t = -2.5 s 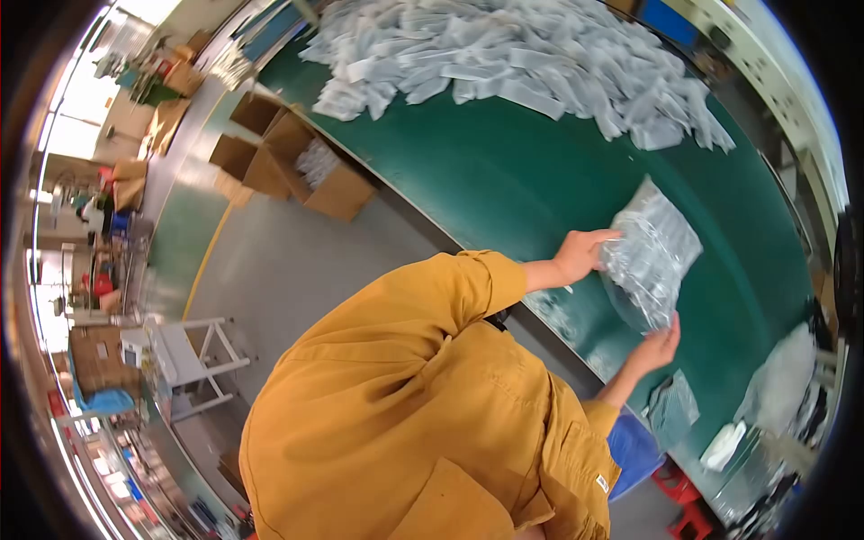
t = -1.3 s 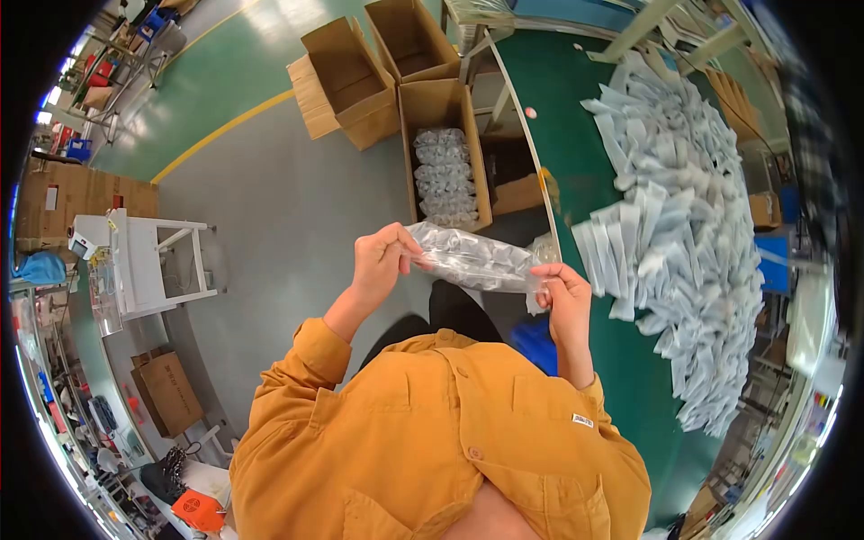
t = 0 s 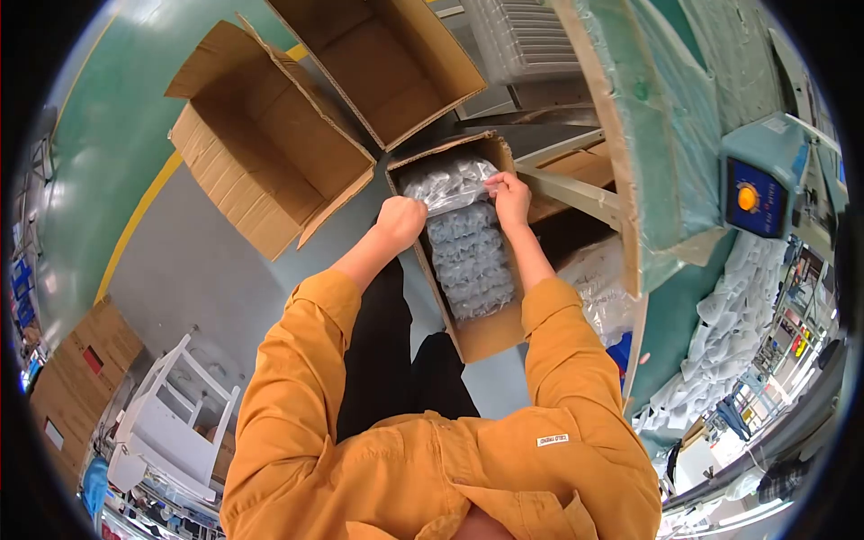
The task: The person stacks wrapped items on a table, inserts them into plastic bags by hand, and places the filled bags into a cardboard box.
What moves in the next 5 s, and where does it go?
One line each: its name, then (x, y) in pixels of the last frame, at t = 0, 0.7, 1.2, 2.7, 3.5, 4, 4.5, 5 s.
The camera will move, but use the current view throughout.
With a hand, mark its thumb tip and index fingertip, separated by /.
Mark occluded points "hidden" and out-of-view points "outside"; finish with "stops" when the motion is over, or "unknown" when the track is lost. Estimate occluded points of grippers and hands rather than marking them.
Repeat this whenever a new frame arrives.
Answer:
filled clear plastic bag: (450, 185) (447, 171) (444, 163) (438, 166) (443, 163) (439, 163) (439, 171) (448, 167)
left hand: (413, 217)/(413, 217) (457, 193)/(457, 175) (446, 182)/(446, 180) (442, 186)/(442, 184) (459, 181)/(459, 180) (446, 196)/(449, 186) (428, 222)/(423, 219) (440, 197)/(440, 166)
right hand: (500, 184)/(488, 182) (493, 166)/(481, 163) (486, 159)/(480, 150) (449, 220)/(447, 216) (467, 201)/(466, 186) (480, 188)/(477, 180) (474, 167)/(475, 157) (453, 203)/(464, 194)

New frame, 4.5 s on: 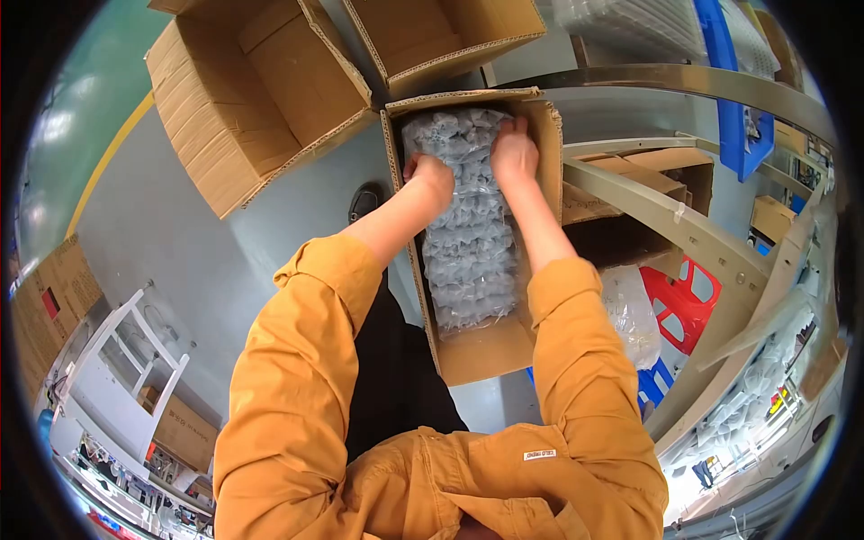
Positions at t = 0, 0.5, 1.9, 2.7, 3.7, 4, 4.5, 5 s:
clear plastic bag: hidden hidden outside (740, 534) outside outside (631, 534) (621, 539)
left hand: (427, 198)/(421, 193) (450, 168)/(457, 128) unknown
right hand: (502, 137)/(506, 125) (464, 181)/(479, 172) outside/(734, 539) outside outside outside (637, 524)/(631, 524) (616, 539)/outside

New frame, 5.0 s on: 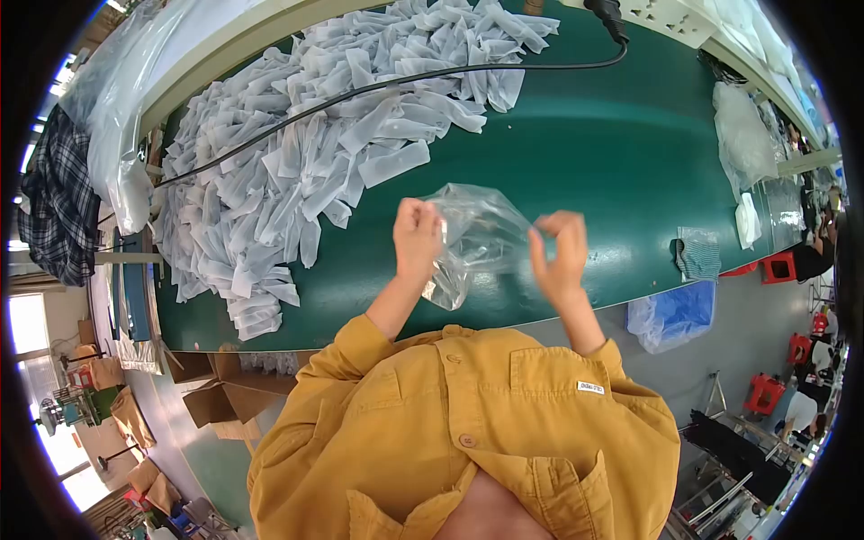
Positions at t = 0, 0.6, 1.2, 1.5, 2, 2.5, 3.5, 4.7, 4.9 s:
clear plastic bag: (475, 243) (561, 200) (577, 197) (574, 213) stops
white wrapped item: hidden hidden hidden hidden hidden hidden (406, 195) (408, 211) (426, 245)
left hand: (427, 202)/(430, 213) (479, 193)/(478, 172) (473, 155)/(476, 125) (457, 216)/(464, 184) (418, 281)/(412, 248) (416, 298)/(416, 275) (441, 293)/(432, 286) (443, 299)/(430, 277) (436, 294)/(422, 276)
right hand: (533, 230)/(538, 227) (572, 191)/(586, 174) (606, 217)/(601, 211) (670, 244)/(668, 247) (459, 221)/(465, 211) (415, 199)/(416, 192) (431, 215)/(450, 204) (413, 194)/(399, 186) (437, 229)/(434, 221)

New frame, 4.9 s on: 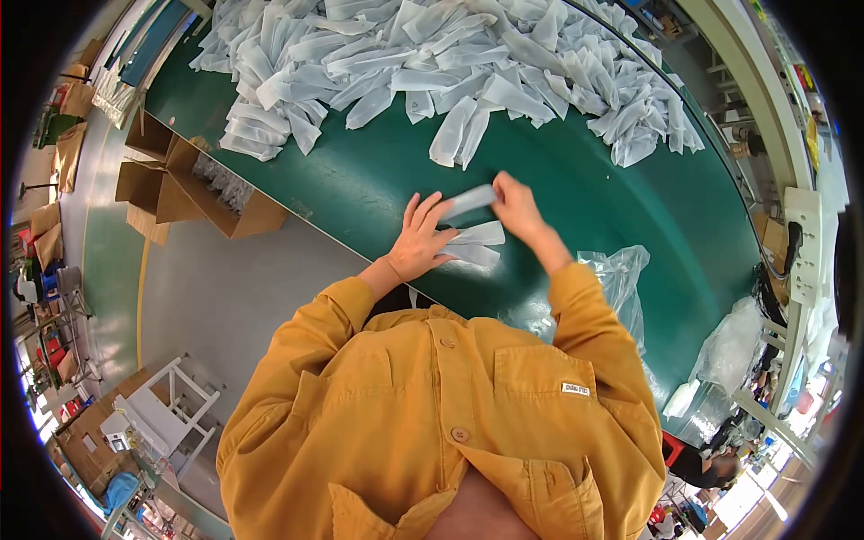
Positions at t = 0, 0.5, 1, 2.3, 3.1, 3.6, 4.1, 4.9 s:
stack of white wrapped items: (473, 244) (473, 241) (472, 240) (470, 232) (468, 236) (472, 240) (468, 229) (466, 217)
white wrapped item: (451, 132) (452, 135) (456, 203) hidden hidden hidden hidden hidden
white wrapped item: (474, 136) (474, 136) (474, 136) (474, 136) (474, 136) (430, 128) (463, 196) hidden
left hand: (449, 253)/(455, 229) (447, 256)/(467, 220) (445, 254)/(464, 222) (450, 253)/(467, 221) (449, 253)/(463, 214) (444, 255)/(454, 212) (444, 246)/(460, 208) (471, 185)/(486, 187)
right hand: (494, 199)/(499, 191) (493, 125)/(478, 105) (487, 211)/(487, 208) (488, 211)/(489, 196) (480, 222)/(478, 210) (459, 129)/(452, 115) (488, 210)/(483, 197) (456, 244)/(496, 209)

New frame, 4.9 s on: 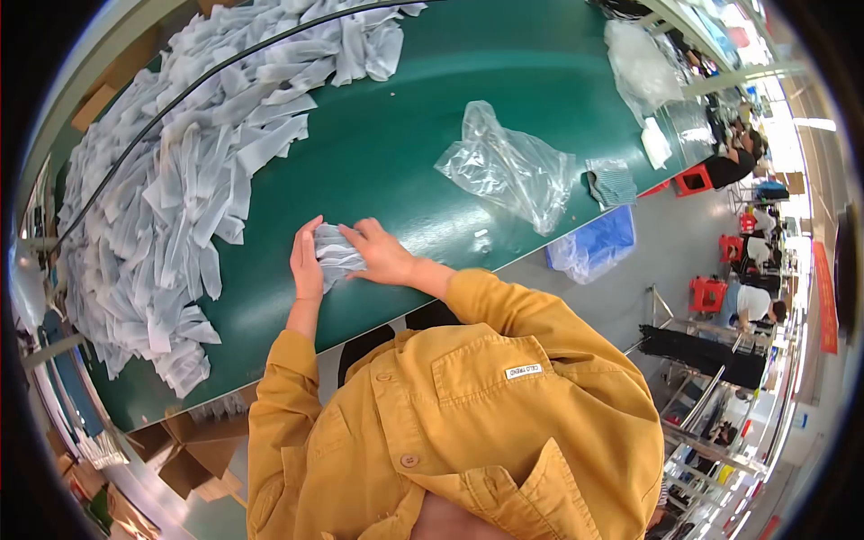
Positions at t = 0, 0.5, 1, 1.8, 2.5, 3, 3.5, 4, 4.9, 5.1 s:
clear plastic bag: (510, 167) (515, 162) (518, 149) (530, 133) (547, 131) stops
stack of white wrapped items: (336, 252) (603, 202) (533, 172) (524, 109) (539, 113) stops
pile of white wrapped items: (182, 182) (182, 182) (182, 182) (182, 182) (182, 182) (182, 182) (182, 182) (253, 115) (349, 159) (362, 156)
left hand: (309, 234)/(320, 221) (558, 212)/(552, 193) (548, 200)/(564, 196) (578, 190)/(576, 175) (334, 252)/(320, 246) (300, 307)/(272, 278) (306, 308)/(285, 291) (295, 292)/(279, 282) (308, 306)/(281, 294) (309, 300)/(283, 287)
right hand: (350, 277)/(340, 226) (602, 224)/(601, 209) (555, 164)/(538, 165) (517, 117)/(549, 104) (603, 138)/(605, 139) (383, 10)/(394, 4) outside (279, 9)/(281, 3) (294, 88)/(291, 89) outside

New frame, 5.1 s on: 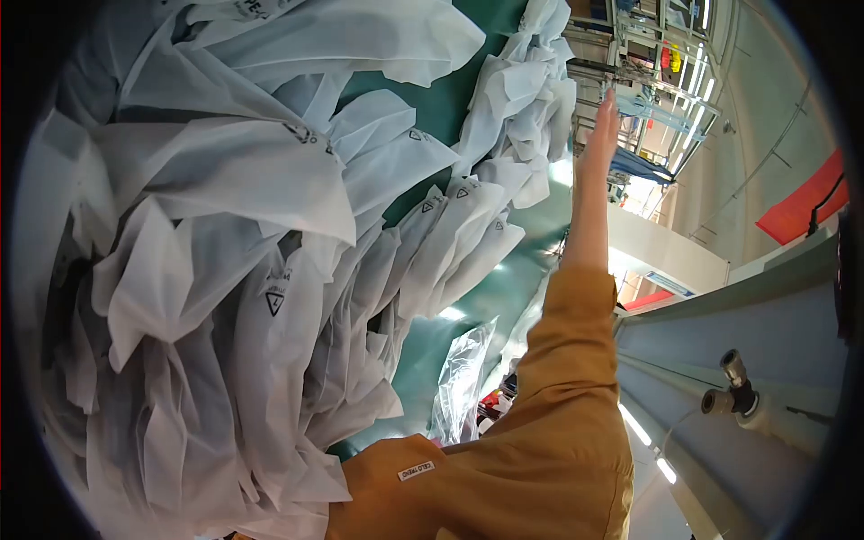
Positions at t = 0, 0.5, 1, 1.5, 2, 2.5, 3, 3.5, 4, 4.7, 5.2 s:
pile of white wrapped items: (270, 256) (266, 236) (257, 231) (258, 317) (219, 268) (66, 407) stops
white wrapped item: hidden hidden hidden hidden hidden hidden hidden hidden hidden (326, 520) (364, 507)
left hand: (127, 505)/(82, 466) (127, 502)/(86, 465) (115, 490)/(81, 453) (114, 493)/(85, 461) unknown
right hand: (609, 103)/(607, 95) (460, 153)/(456, 116) (531, 2)/outside (539, 174)/(549, 137) (416, 205)/(433, 172) unknown

